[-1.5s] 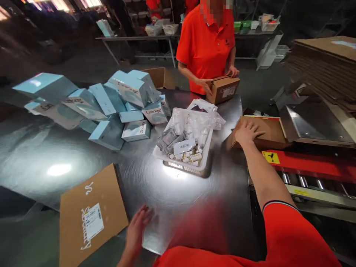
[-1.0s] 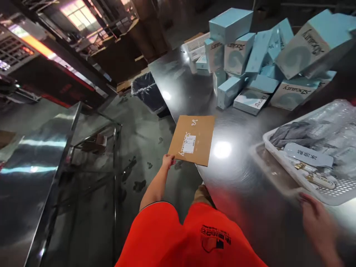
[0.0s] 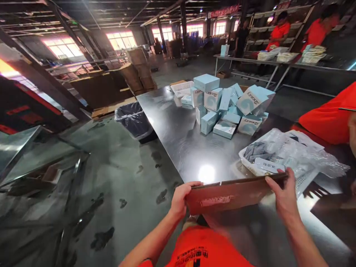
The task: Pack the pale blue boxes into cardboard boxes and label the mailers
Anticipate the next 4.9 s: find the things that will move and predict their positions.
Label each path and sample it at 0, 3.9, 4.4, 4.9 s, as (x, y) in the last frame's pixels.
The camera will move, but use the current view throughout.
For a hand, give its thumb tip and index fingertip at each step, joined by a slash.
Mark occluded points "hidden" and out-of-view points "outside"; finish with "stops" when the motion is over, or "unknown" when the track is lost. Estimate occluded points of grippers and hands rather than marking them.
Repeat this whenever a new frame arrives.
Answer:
brown cardboard box with white label: (234, 194) (243, 184) (243, 184) (253, 204)
left hand: (191, 187)/(199, 186) (202, 144)/(204, 138) (214, 148)/(212, 136) (212, 143)/(211, 134)

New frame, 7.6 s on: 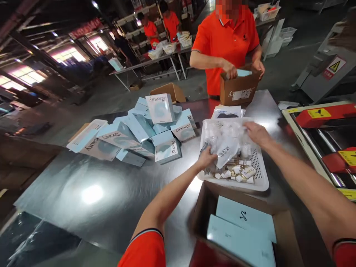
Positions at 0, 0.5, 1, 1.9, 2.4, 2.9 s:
brown cardboard box with white label: (242, 228) (242, 228) (241, 243) (255, 255) (243, 226) (290, 245)
white printed sachet: (226, 152) (249, 243) (248, 260) outside outside hidden
bubble-wrapped item: (234, 131) (269, 207) outside hidden hidden hidden
left hand: (215, 155)/(216, 151) (226, 226)/(236, 215) (185, 229)/(189, 213) outside/(223, 266) (233, 249)/(225, 218) (246, 244)/(253, 236)
right hand: (249, 129)/(242, 128) (277, 186)/(275, 180) (215, 236)/(214, 244) outside (269, 258)/(260, 226) outside/(262, 254)

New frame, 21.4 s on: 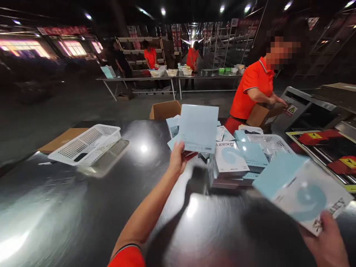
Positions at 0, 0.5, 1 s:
pale blue box: (306, 191) (262, 154) (262, 154)
pale blue box: (199, 128) (232, 140) (232, 140)
left hand: (183, 140)/(186, 138) (191, 147)/(189, 143) (176, 155)/(173, 148)
right hand: (299, 203)/(301, 197) (261, 172)/(261, 174) (205, 196)/(205, 199)

